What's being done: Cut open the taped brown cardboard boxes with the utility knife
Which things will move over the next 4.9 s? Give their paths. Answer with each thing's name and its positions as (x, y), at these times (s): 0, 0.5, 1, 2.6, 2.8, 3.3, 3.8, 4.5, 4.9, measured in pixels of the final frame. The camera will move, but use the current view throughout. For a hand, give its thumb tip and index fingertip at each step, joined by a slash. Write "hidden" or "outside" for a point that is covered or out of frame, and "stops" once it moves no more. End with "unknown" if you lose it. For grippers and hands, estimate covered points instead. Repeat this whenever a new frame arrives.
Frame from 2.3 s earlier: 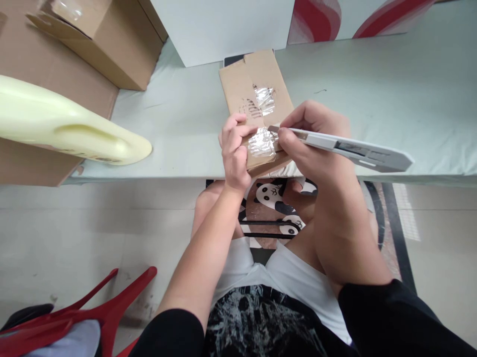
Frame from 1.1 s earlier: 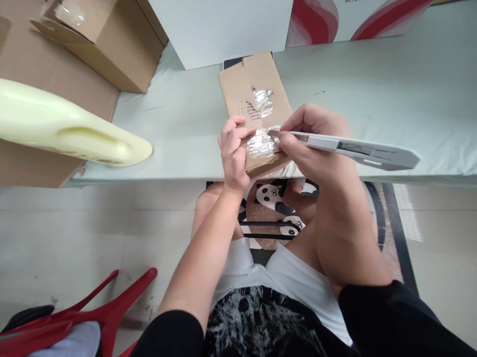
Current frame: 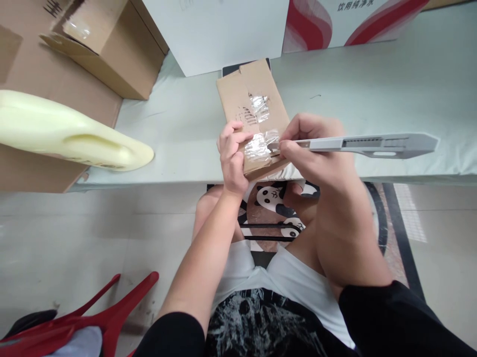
white utility knife: (358, 145) (364, 141) (373, 140) hidden (308, 163) (313, 166) (325, 168) (344, 160) (350, 162)
small taped brown cardboard box: (254, 119) (254, 119) (255, 119) (257, 110) (257, 110) (257, 109) (254, 109) (257, 111) (258, 111)

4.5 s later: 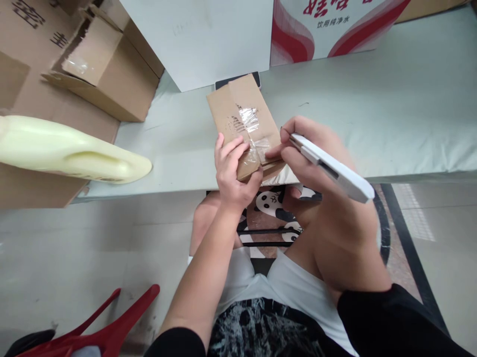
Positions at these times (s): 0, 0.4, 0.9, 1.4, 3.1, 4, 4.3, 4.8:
white utility knife: (328, 166) (333, 168) (326, 165) (338, 164) (432, 172) (409, 149) (373, 143) (331, 157)
small taped brown cardboard box: (244, 124) (245, 124) (245, 126) (247, 132) (271, 196) (278, 199) (274, 200) hidden
left hand: (264, 170)/(250, 146) (263, 168)/(251, 145) (261, 172)/(241, 139) (237, 166)/(211, 136) (208, 156)/(230, 165) (160, 185)/(191, 170) (221, 195)/(205, 168) unknown
right hand: (280, 153)/(283, 146) (280, 153)/(282, 147) (279, 151)/(280, 143) (282, 143)/(289, 136) (340, 147)/(349, 135) (341, 125)/(356, 118) (325, 123)/(341, 120) (292, 148)/(313, 130)

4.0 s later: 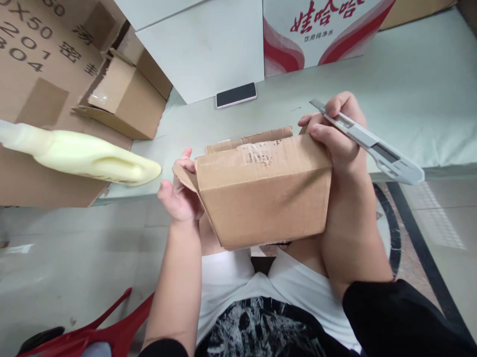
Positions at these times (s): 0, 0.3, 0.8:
white utility knife: (367, 143) (350, 140) (313, 154)
left hand: (163, 179)/(191, 169) (216, 190)/(204, 168) unknown
right hand: (308, 126)/(326, 119) (306, 125)/(323, 122) (278, 148)/(297, 132)

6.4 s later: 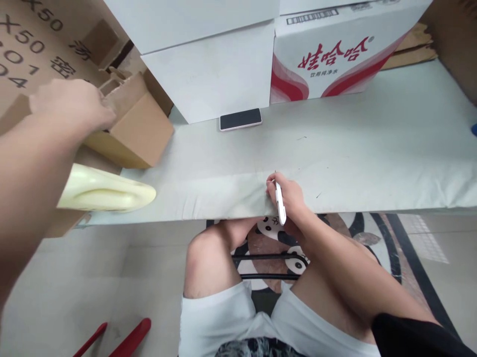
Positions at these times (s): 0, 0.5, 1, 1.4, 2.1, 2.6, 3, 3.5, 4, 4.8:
white utility knife: (280, 200) (312, 212) (401, 244) (390, 230) (379, 232) (367, 237) (362, 238) (346, 212) (327, 199) (370, 226)
taped brown cardboard box with tabbed flaps: (185, 143) (247, 169) (284, 197) (285, 203) (271, 195) (274, 189) (274, 192) (273, 191) (248, 164) (291, 172)

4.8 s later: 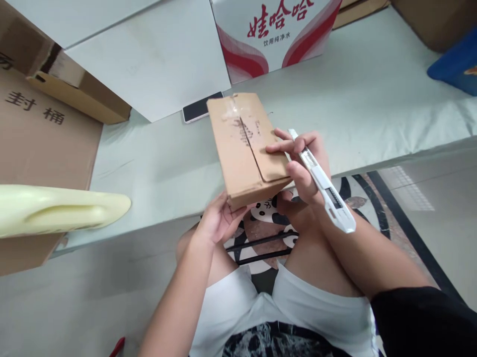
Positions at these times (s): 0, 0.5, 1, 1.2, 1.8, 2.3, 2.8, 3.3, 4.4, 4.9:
white utility knife: (322, 183) (307, 193) (343, 73) (315, 99) (292, 116) (286, 128) (282, 133) (281, 134) (279, 137) (287, 133)
taped brown cardboard box with tabbed flaps: (250, 149) (244, 160) (254, 171) (258, 174) (255, 172) stops
left hand: (234, 187)/(244, 187) (226, 147)/(230, 131) (237, 164)/(242, 148) (239, 165)/(242, 147) (232, 163)/(240, 144) (232, 166)/(240, 143) (231, 165)/(240, 142) (230, 165)/(233, 141) (230, 169)/(226, 143) (230, 170)/(227, 144)
right hand: (282, 168)/(293, 154) (268, 177)/(280, 165) (254, 72)/(261, 97) (232, 114)/(244, 121) (241, 129)/(249, 127) (240, 134)/(245, 126) (239, 136)/(242, 129) (239, 138)/(245, 130) (238, 140)/(244, 133) (237, 140)/(242, 136)

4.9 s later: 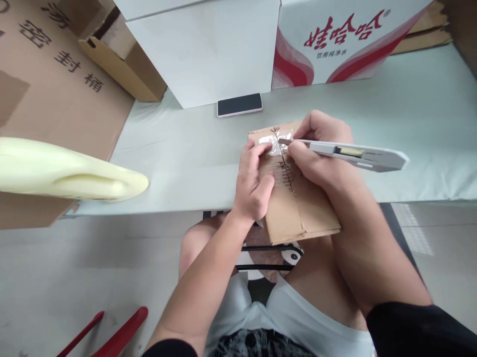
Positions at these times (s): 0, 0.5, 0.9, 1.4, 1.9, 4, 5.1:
white utility knife: (347, 153) (361, 143) (417, 144) (439, 145) (305, 157) (308, 164) (352, 142)
taped brown cardboard box with tabbed flaps: (294, 183) (295, 183) (290, 181) (269, 174) (223, 184) (233, 178) (237, 123)
left hand: (268, 175)/(272, 148) (269, 172)/(273, 143) (278, 172)/(265, 141) (263, 168)/(247, 132) (184, 187)/(185, 190) (167, 155)/(183, 160) (198, 132)/(204, 134)
right hand: (285, 147)/(293, 144) (289, 151)/(302, 153) (331, 130)/(343, 130) (355, 113)/(384, 113) (283, 153)/(287, 151) (282, 158)/(295, 147) (322, 115)/(309, 133)

